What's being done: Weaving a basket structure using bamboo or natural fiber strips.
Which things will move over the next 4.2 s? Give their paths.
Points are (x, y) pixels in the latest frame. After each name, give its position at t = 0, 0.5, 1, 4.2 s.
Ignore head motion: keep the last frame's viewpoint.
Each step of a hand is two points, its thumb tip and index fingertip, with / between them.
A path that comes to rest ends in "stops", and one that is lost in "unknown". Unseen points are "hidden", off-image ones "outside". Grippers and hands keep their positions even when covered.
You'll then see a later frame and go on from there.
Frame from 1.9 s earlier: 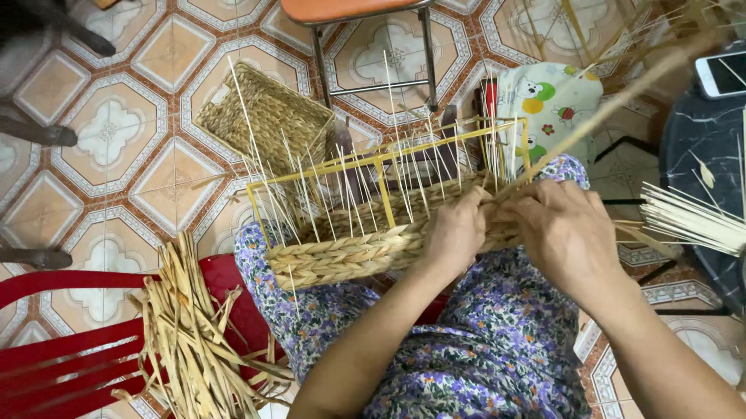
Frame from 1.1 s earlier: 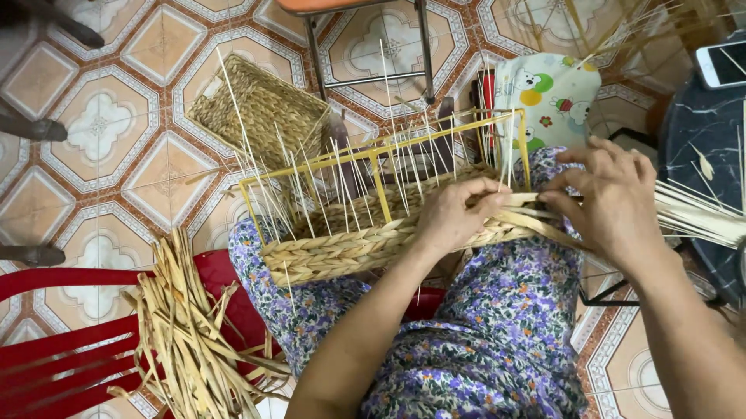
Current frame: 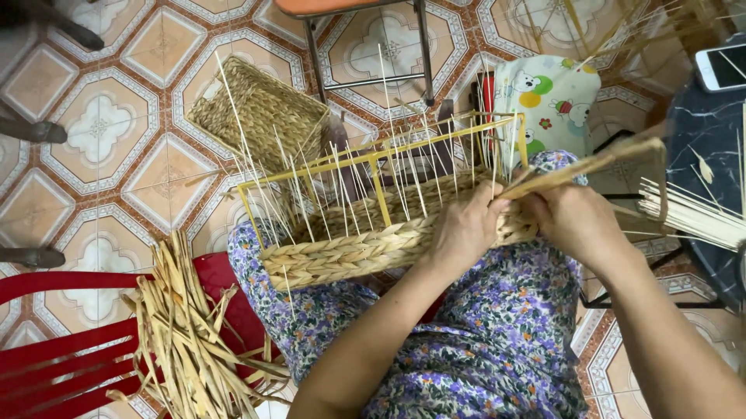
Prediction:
partly woven basket with yellow frame: (382, 212) (385, 210) (387, 208) (397, 208)
left hand: (503, 201)/(497, 198) (503, 196)/(511, 191) (506, 180)/(500, 172) (578, 350)/(585, 337)
right hand: (529, 200)/(526, 196) (538, 200)/(536, 183) (551, 202)/(550, 201) (580, 166)/(569, 165)

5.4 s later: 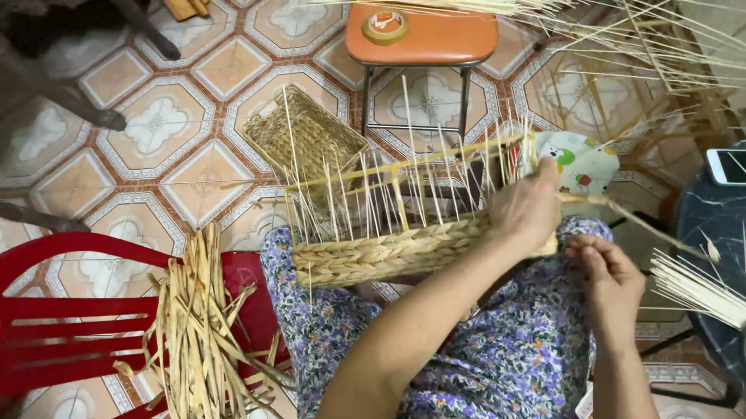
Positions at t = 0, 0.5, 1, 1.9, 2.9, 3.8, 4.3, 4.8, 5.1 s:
partly woven basket with yellow frame: (408, 215) (555, 185) (446, 274) (453, 286) (427, 315) (455, 297) (446, 301) (428, 298) (404, 288)
left hand: (543, 195)/(543, 175) (461, 201)/(463, 176) (354, 309)/(360, 279) (354, 313)/(354, 301) (368, 333)/(376, 320) (372, 315)/(374, 309) (392, 313)/(401, 308) (359, 305)/(360, 277) (259, 302)/(259, 290)
right hand: (587, 249)/(582, 239) (633, 235)/(616, 205) (523, 382)/(543, 344) (568, 345)/(587, 306) (429, 340)/(432, 307) (432, 310)/(424, 274) (435, 335)/(445, 317) (454, 337)/(467, 321) (426, 331)/(422, 321)

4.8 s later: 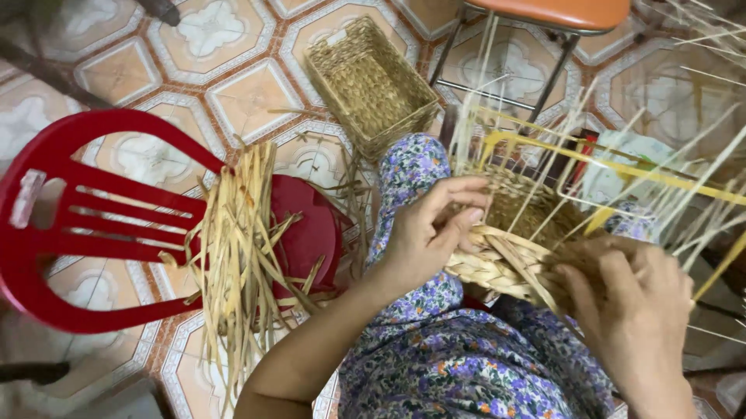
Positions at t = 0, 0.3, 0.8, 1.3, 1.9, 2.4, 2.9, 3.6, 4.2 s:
partly woven basket with yellow frame: (559, 227) (522, 216) (528, 206) (526, 209) (528, 209) (528, 208) (547, 222) (588, 253) (596, 247)
bundle of dried fiber strips: (239, 244) (239, 244) (237, 236) (251, 238) (245, 237) (246, 234) (256, 244) stops
dried fiber strip: hidden hidden hidden hidden hidden hidden (246, 139) (537, 288) (552, 268)
left hand: (481, 217)/(487, 191) (341, 204)/(341, 193) (237, 225)/(193, 237) (265, 253)/(227, 228) (275, 263)/(247, 223) (269, 217)/(259, 218) (237, 157)/(236, 151) (509, 248)/(509, 218) (505, 265)/(499, 257)
right hand: (567, 275)/(590, 261) (534, 263)/(538, 251) (555, 266)/(554, 256) (542, 261)/(542, 248) (540, 262)/(539, 248) (536, 261)/(538, 254) (567, 264)/(571, 250) (724, 357)/(714, 344) (550, 268)/(557, 254)

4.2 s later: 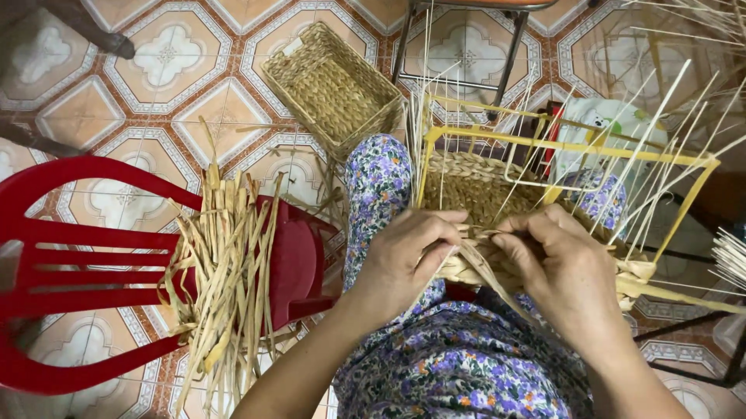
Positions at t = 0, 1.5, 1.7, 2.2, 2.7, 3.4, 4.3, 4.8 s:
dried fiber strip: (501, 242) (563, 231) (565, 217) (551, 265) (553, 251) (584, 219) (560, 255) (553, 254)
left hand: (456, 248)/(449, 241) (465, 228)/(470, 221) (479, 236)/(476, 236) (486, 233)/(493, 232) (497, 224)/(492, 213) (497, 236)/(497, 222) (498, 233)/(509, 233) (501, 227)/(497, 200)
right hand: (502, 243)/(507, 228) (523, 235)/(520, 226) (502, 280)/(500, 257) (572, 282)/(593, 275) (525, 310)/(520, 264) (532, 308)/(535, 295) (547, 271)/(573, 228) (557, 261)/(573, 250)

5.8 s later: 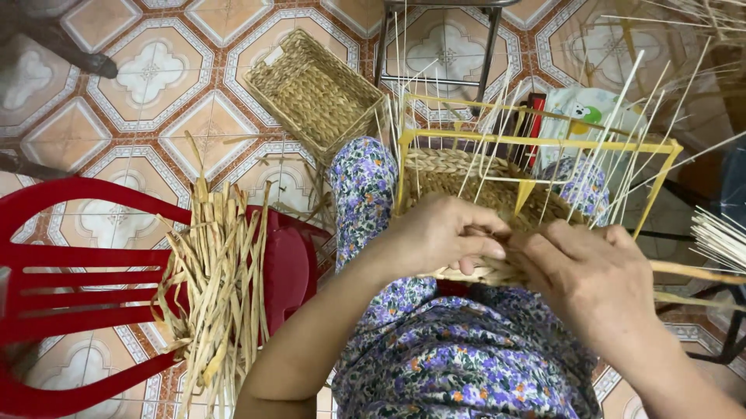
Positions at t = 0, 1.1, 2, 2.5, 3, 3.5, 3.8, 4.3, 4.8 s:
partly woven basket with yellow frame: (507, 209) (510, 211) (513, 198) (518, 198) (511, 207) stops
left hand: (500, 247)/(511, 233) (497, 227)/(493, 234) (494, 234)/(503, 221) (493, 268)/(533, 228) (511, 241)/(511, 230) (518, 239)/(515, 221) (510, 241)/(518, 228) (513, 240)/(531, 229) (530, 228)/(534, 225)
right hand: (520, 260)/(525, 250) (534, 212)/(531, 200) (631, 264)/(615, 264) (549, 271)/(560, 262) (564, 281)/(569, 241) (565, 324)/(537, 320) (549, 242)/(544, 211) (591, 277)/(626, 237) (552, 312)/(527, 288)

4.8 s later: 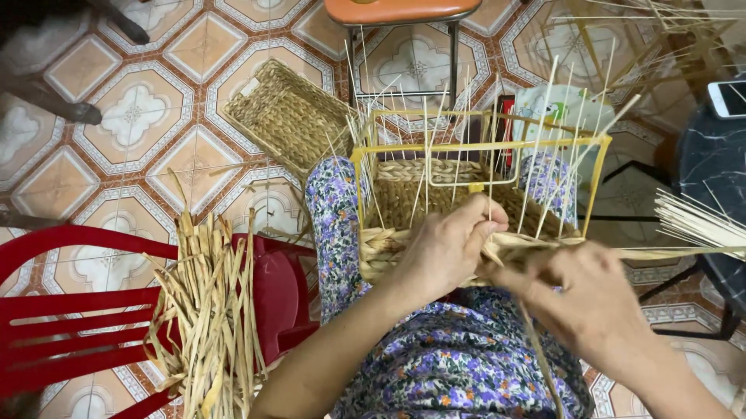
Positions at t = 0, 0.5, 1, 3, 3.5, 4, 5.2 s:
dried fiber strip: hidden hidden hidden (44, 234) (568, 307) hidden (591, 231)
left hand: (492, 222)/(497, 219) (508, 241)/(503, 234) (525, 241)/(537, 225) (67, 258)/(68, 248) (499, 314)/(496, 287) (520, 229)/(518, 209) (520, 217)/(522, 208)
right hand: (522, 300)/(495, 279) (532, 238)/(535, 211) (571, 246)/(582, 214) unknown

